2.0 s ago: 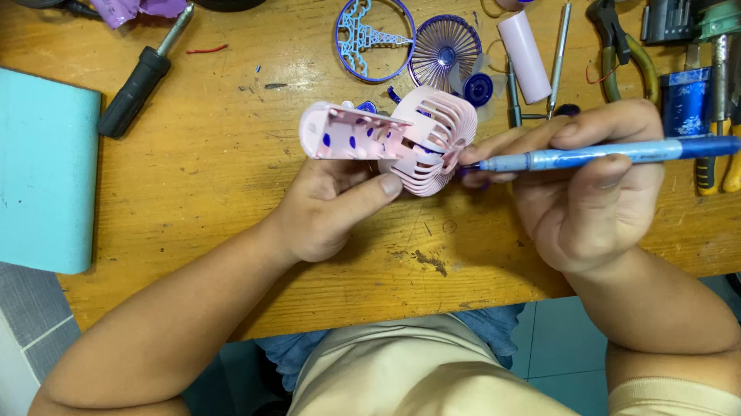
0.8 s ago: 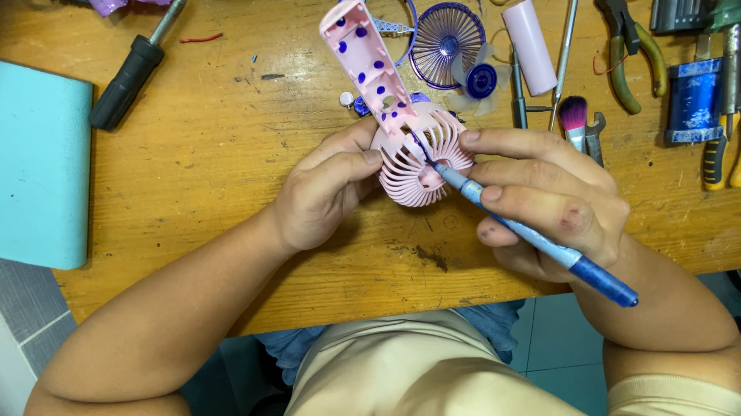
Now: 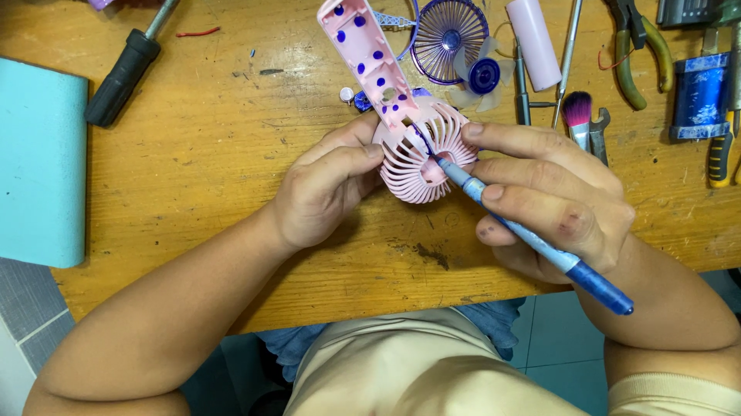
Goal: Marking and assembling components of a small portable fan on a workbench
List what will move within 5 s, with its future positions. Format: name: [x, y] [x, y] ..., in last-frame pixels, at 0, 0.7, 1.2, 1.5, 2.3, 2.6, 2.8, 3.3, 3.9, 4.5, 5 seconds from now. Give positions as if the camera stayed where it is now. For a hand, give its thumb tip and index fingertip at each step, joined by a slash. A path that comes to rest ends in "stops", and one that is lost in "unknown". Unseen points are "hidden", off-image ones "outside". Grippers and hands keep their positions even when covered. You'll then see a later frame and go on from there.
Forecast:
blue marker pen: [533, 236] [535, 235] [536, 237] [537, 234] [552, 220] [546, 225] [545, 225] [544, 227] [543, 225] [549, 219] [550, 220]
right hand: [487, 229]/[490, 194] [485, 231]/[490, 195] [488, 236]/[497, 192] [487, 233]/[491, 193] [498, 218]/[499, 181] [495, 229]/[506, 177] [493, 226]/[496, 184] [493, 226]/[495, 184] [492, 224]/[490, 185] [500, 220]/[501, 178] [501, 222]/[501, 179]

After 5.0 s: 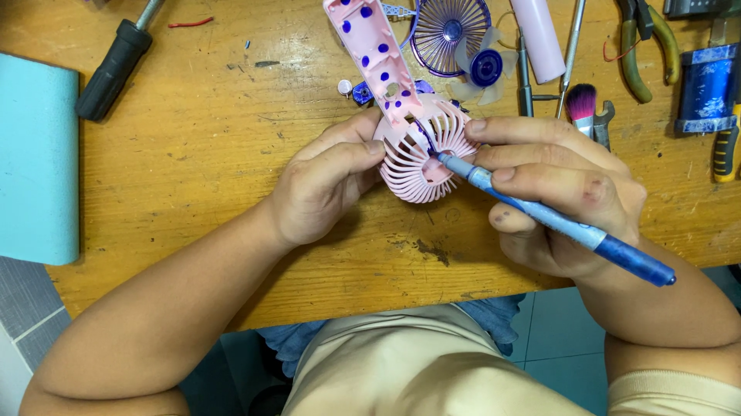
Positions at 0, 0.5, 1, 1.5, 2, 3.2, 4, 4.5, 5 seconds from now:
blue marker pen: [555, 217] [550, 226] [542, 224] [541, 224] [548, 222] [554, 226] [559, 215] stops

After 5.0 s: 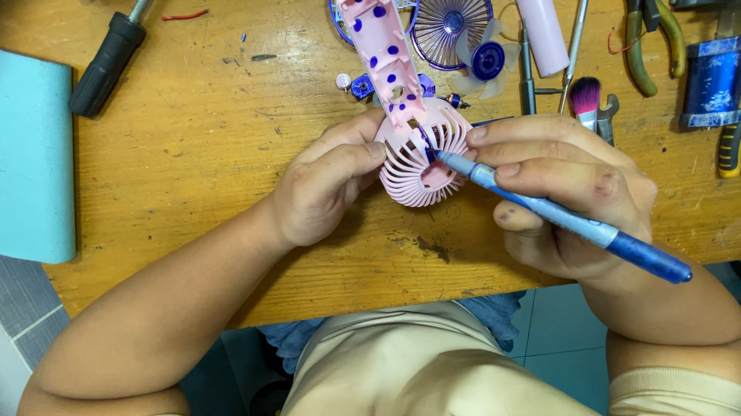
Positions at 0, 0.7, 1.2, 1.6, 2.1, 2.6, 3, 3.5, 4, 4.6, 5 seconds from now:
blue marker pen: [562, 215] [550, 228] [550, 231] [570, 207] [569, 207] [573, 211] [554, 231] [534, 227] [567, 227] [554, 232] [534, 241]
left hand: [381, 153]/[417, 141] [381, 151]/[421, 137] [383, 151]/[420, 141] [384, 156]/[419, 145] [383, 156]/[422, 144] [381, 159]/[419, 151] [389, 164]/[426, 141] [381, 157]/[417, 143] [389, 166]/[423, 150] [394, 166]/[429, 137] [398, 164]/[430, 140]
right hand: [507, 213]/[507, 172] [494, 218]/[500, 182] [495, 226]/[501, 188] [513, 205]/[508, 167] [512, 207]/[507, 169] [513, 208]/[508, 173] [499, 219]/[499, 190] [482, 220]/[479, 194] [501, 223]/[508, 182] [490, 218]/[499, 187] [479, 235]/[489, 199]

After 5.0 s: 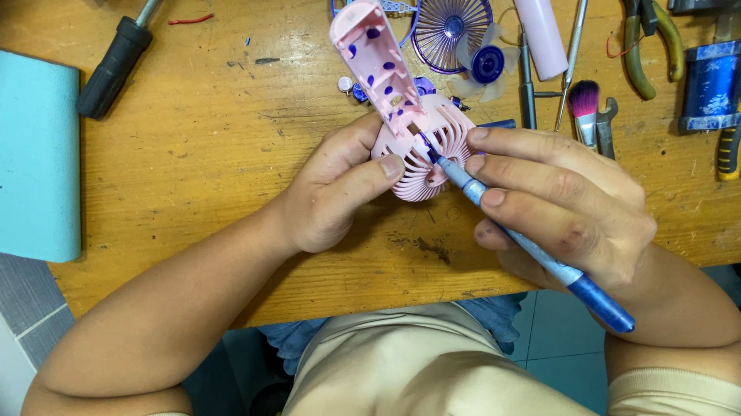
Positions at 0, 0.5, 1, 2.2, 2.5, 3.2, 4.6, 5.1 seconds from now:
pink fan housing with handle: [410, 125] [410, 124] [422, 145] [443, 156] [443, 157] [439, 147] stops
blue marker pen: [534, 242] [540, 242] [589, 236] [565, 252] [567, 252] [566, 248] stops
left hand: [399, 166]/[431, 143] [414, 180]/[428, 144] [419, 193]/[432, 122] [426, 185]/[444, 117] [426, 185]/[444, 117] [421, 184]/[437, 113] stops
right hand: [479, 236]/[489, 200] [481, 240]/[491, 201] [536, 231]/[529, 196] [492, 220]/[500, 192] [494, 226]/[502, 195] [504, 237]/[508, 200] [499, 230]/[505, 197] [498, 231]/[507, 197]

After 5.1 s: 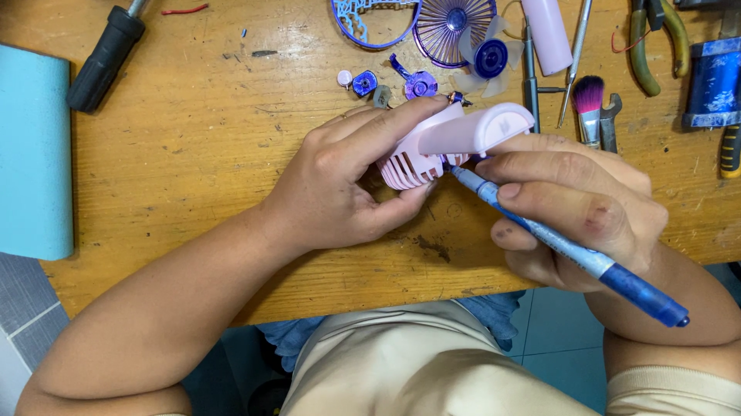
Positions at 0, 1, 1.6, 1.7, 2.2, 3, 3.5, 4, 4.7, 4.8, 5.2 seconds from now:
blue marker pen: [568, 244] [569, 245] [566, 241] [563, 241] [554, 240] [574, 236] [572, 227] [591, 229] [592, 226] [592, 224] [587, 228]
right hand: [502, 228]/[511, 193] [502, 226]/[514, 192] [501, 225]/[511, 192] [498, 223]/[508, 190] [490, 220]/[506, 187] [511, 217]/[515, 188] [507, 213]/[535, 178] [508, 216]/[511, 179] [509, 210]/[512, 176] [516, 212]/[517, 184] [513, 217]/[512, 185]

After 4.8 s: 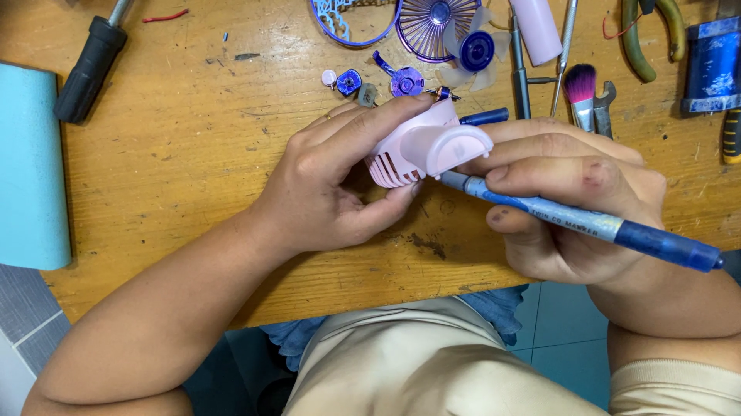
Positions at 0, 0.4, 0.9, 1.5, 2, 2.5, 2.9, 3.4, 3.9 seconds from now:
pink fan housing with handle: [423, 144] [417, 139] [414, 136] [418, 136] [414, 128] [405, 118] [397, 108] stops
blue marker pen: [579, 218] [572, 223] [569, 224] [566, 220] [565, 225] [579, 231] [575, 224] [618, 166] [609, 184]
left hand: [414, 177]/[420, 101] [412, 178]/[415, 99] [412, 181]/[408, 101] [414, 180]/[416, 102] [413, 185]/[399, 95] [426, 180]/[405, 100] [422, 178]/[413, 111] [371, 134]/[404, 117] [350, 118]/[382, 149]
right hand: [501, 209]/[503, 180] [497, 213]/[497, 181] [494, 218]/[494, 183] [497, 206]/[494, 176] [495, 215]/[489, 185] [524, 221]/[532, 175] [527, 220]/[517, 175] [579, 171]/[569, 123] [578, 193]/[559, 146]

